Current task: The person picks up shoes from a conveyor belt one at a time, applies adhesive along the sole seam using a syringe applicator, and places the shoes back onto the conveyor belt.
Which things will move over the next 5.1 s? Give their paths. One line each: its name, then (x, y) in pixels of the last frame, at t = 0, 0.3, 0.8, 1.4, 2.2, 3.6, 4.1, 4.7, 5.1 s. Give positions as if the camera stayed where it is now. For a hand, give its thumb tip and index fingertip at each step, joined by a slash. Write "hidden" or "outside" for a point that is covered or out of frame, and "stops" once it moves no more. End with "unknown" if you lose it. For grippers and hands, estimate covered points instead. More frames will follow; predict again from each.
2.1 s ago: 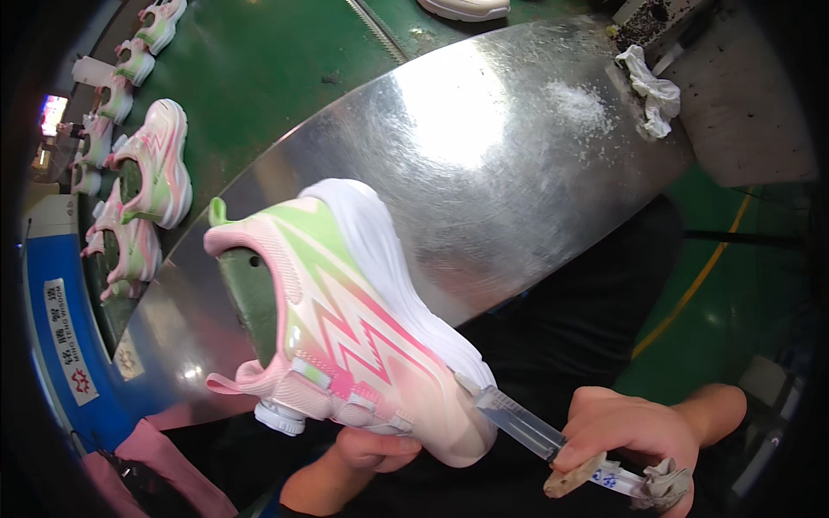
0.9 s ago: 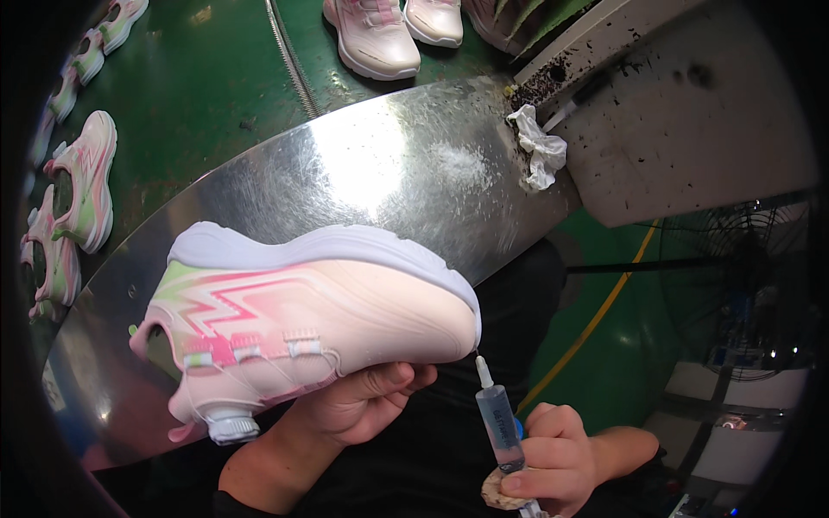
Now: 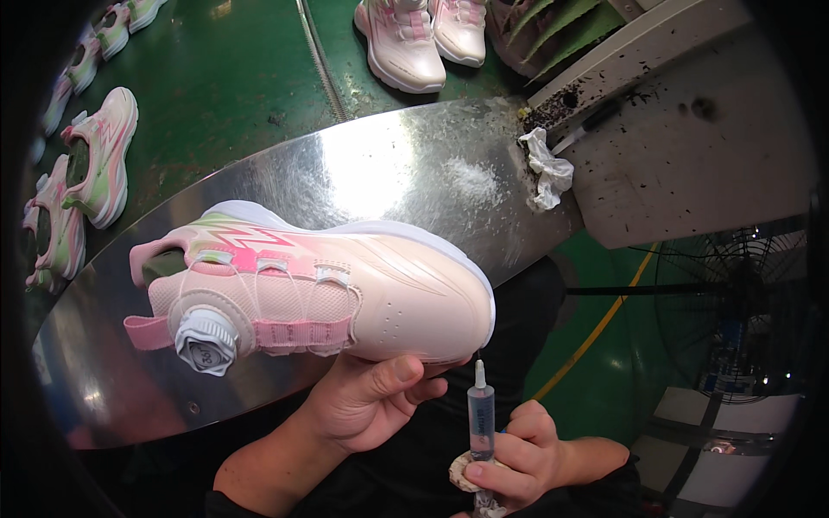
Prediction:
clear syringe applicator: (482, 442) (495, 442) (472, 224) (459, 248) (473, 225) (480, 411) (438, 407) (426, 355) (411, 356)
pink and green sneaker: (317, 291) (298, 285) (271, 342) (363, 46) stops
pink and green sneaker: (104, 158) (104, 158) (104, 158) (104, 158) (168, 257) (150, 370) (146, 363) (77, 295) (93, 237)
left hand: (402, 360)/(438, 319) (390, 360)/(415, 313) (280, 461)/(285, 378) (118, 215)/(103, 197) (193, 387)/(118, 323) (226, 384)/(168, 249) (222, 393)/(165, 252) (155, 327)/(143, 200) (107, 273)/(156, 174)
right hand: outside/(473, 467) outside/(489, 482) (430, 305)/(474, 223) (416, 302)/(454, 219) (433, 314)/(472, 221) (739, 388)/(537, 406) (760, 383)/(500, 398) (682, 385)/(457, 337) (634, 386)/(423, 338)

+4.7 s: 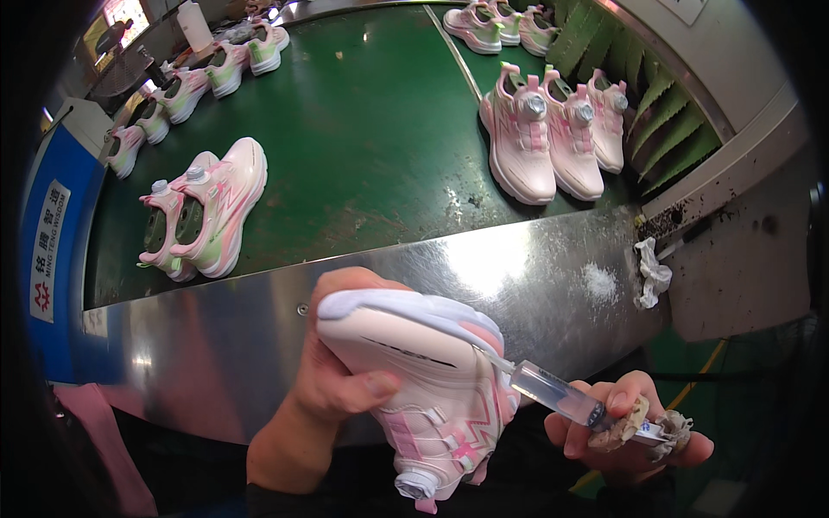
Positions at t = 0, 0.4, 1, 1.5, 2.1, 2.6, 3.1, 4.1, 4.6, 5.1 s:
clear syringe applicator: (589, 412) (564, 415) (557, 447) (556, 449) (533, 429) (517, 437) (516, 457) (615, 505) (597, 496) (572, 491)
pink and green sneaker: (421, 382) (409, 364) (399, 357) (382, 356) (342, 381) (341, 404) (396, 414) (492, 412) (526, 398) (536, 384)
left hand: (400, 386)/(389, 282) (354, 339)/(379, 251) (309, 283)/(358, 249) (298, 267)/(343, 245) (252, 338)/(276, 322) (290, 460)/(259, 413) (366, 507)/(366, 454) (505, 463)/(520, 401) (536, 433)/(542, 374) (531, 430)/(554, 400)
right hand: (711, 435)/(615, 402) (686, 441)/(579, 403) (664, 480)/(579, 449) (654, 481)/(576, 451) (618, 483)/(547, 433) outside/(529, 436) outside/(525, 459) unknown

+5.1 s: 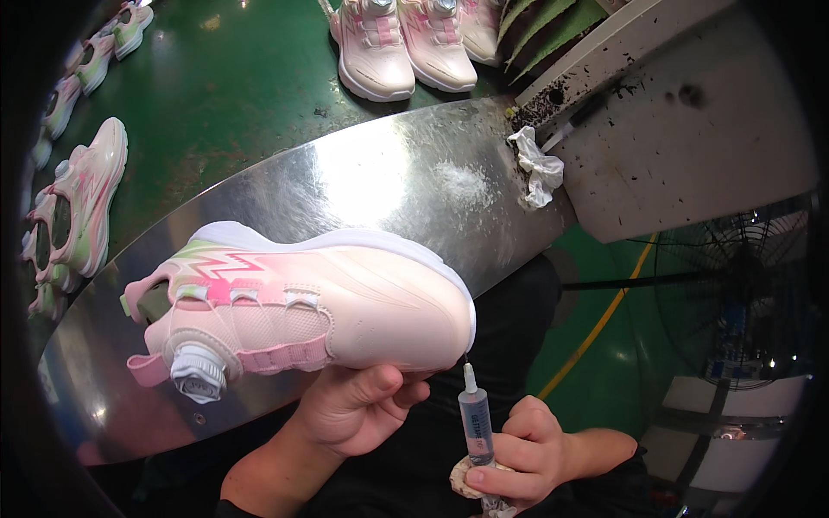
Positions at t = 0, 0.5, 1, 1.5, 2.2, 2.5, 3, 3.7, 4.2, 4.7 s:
clear syringe applicator: (481, 445) (469, 440) (490, 279) (443, 229) (471, 249) (482, 237) (507, 252) (514, 267) (479, 256) (381, 379)
pink and green sneaker: (311, 308) (303, 297) (233, 384) (294, 38) stops
pink and green sneaker: (91, 198) (91, 198) (91, 198) (91, 198) (97, 179) (121, 282) (231, 236) (225, 354) (197, 291) (181, 334)
left hand: (383, 375)/(408, 332) (382, 364)/(408, 313) (298, 485)/(311, 407) (270, 169)/(285, 164) (95, 216)/(72, 182) (164, 383)/(90, 305) (169, 179)/(171, 195) (150, 271)/(137, 189) (178, 273)/(178, 186) (213, 357)/(172, 230)
right hand: outside/(471, 473) outside/(460, 467) (448, 369)/(492, 280) (409, 313)/(445, 226) (439, 343)/(469, 245) (462, 326)/(475, 232) (495, 313)/(501, 228) (504, 312)/(504, 226) (687, 363)/(522, 249) (735, 373)/(394, 364)

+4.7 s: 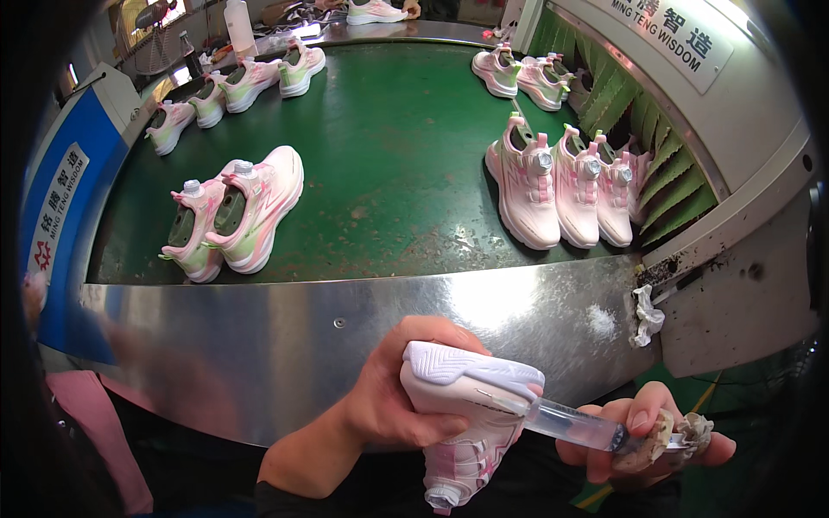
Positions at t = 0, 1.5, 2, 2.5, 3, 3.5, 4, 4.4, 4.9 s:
clear syringe applicator: (611, 438) (563, 416) (555, 446) (552, 457) (544, 446) (525, 441) (524, 448) (519, 476) (579, 513)
pink and green sneaker: (469, 414) (463, 356) (430, 364) (407, 368) (382, 380) (359, 393) (388, 422) (414, 419) (457, 424)
left hand: (464, 429)/(460, 337) (415, 338)/(446, 289) (355, 303)/(404, 276) (350, 273)/(386, 262) (331, 282)/(360, 278) (288, 423)/(268, 366) (331, 490)/(320, 447) (381, 515)/(390, 463) (473, 497)/(486, 444)
right hand: (726, 433)/(638, 425) (659, 456)/(589, 414) (649, 482)/(571, 446) (638, 487)/(571, 458) (623, 487)/(559, 450) (586, 508)/(532, 445) (582, 517)/(529, 452) outside/(536, 476) outside/(596, 514)

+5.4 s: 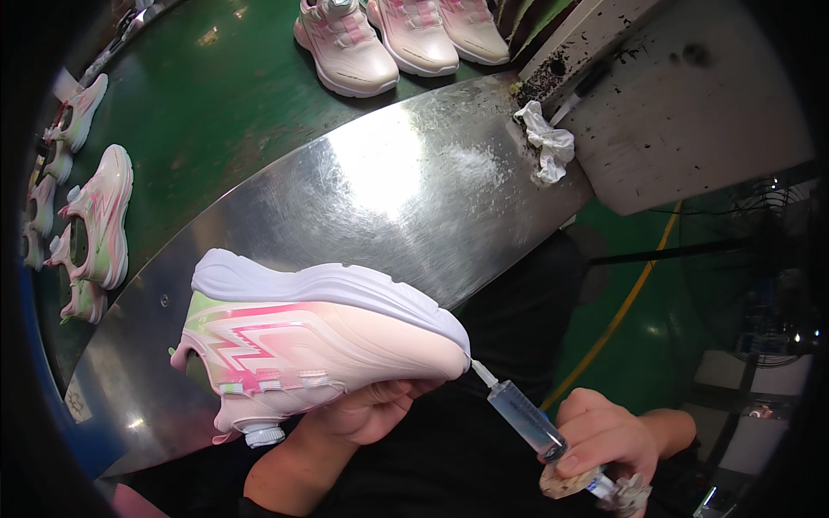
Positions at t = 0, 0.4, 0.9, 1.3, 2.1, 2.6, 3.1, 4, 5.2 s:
clear syringe applicator: (547, 440) (516, 436) (497, 434) (495, 430) (499, 250) (461, 207) (469, 204) (505, 224) (454, 450)
pink and green sneaker: (317, 343) (319, 327) (314, 310) (314, 306) (265, 377) (306, 53) stops
pink and green sneaker: (101, 218) (101, 218) (101, 218) (101, 218) (101, 218) (101, 218) (96, 218) (176, 309) (221, 381)
left hand: (403, 388)/(397, 299) (402, 361)/(400, 275) (401, 361)/(410, 323) (395, 355)/(418, 313) (321, 480)/(330, 409) (272, 162)/(286, 156) (103, 267)/(88, 255) (120, 289)/(116, 259) (208, 407)/(151, 278)
right hand: outside/(564, 472) outside/(512, 470) (491, 507)/(487, 456) (491, 507)/(487, 453) (476, 342)/(507, 247) (440, 288)/(464, 199) (441, 289)/(468, 199) (491, 319)/(502, 214) (769, 405)/(512, 472)

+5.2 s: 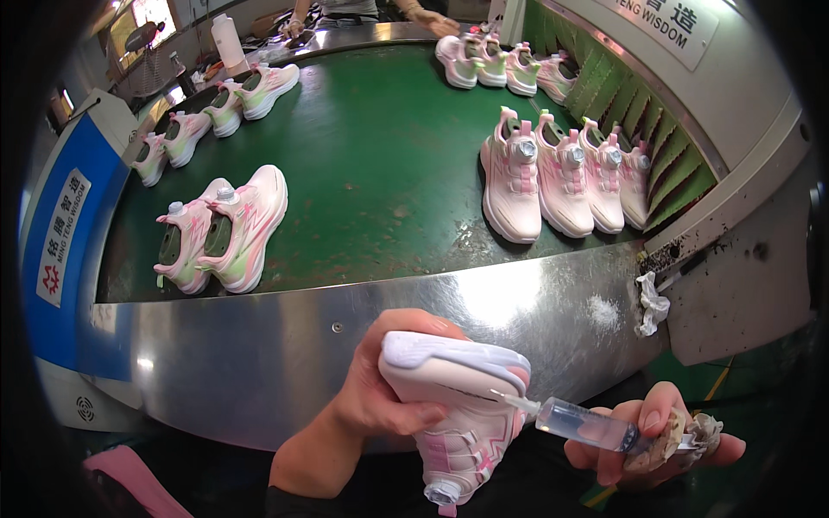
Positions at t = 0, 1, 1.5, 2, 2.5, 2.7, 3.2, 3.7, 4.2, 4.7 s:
clear syringe applicator: (618, 436) (597, 422) (587, 410) (559, 415) (559, 448) (562, 452) (558, 447) (546, 430) (530, 438) (524, 461)
pink and green sneaker: (460, 404) (457, 391) (466, 367) (454, 354) (428, 363) (425, 364) (415, 368) (380, 385) (356, 408) (409, 417)
left hand: (443, 418)/(440, 321) (450, 419)/(453, 330) (425, 368)/(420, 291) (374, 322)/(418, 283) (351, 296)/(382, 278) (347, 290)/(377, 274) (353, 276)/(387, 262) (316, 394)/(310, 341) (296, 448)/(287, 409) (391, 509)/(388, 458)
right hand: (735, 430)/(653, 421) (718, 436)/(630, 411) (692, 439)/(601, 399) (660, 448)/(578, 412) (648, 479)/(576, 448) (647, 484)/(577, 453) (639, 481)/(571, 449) (615, 485)/(553, 433) (585, 508)/(534, 440) outside/(535, 463)

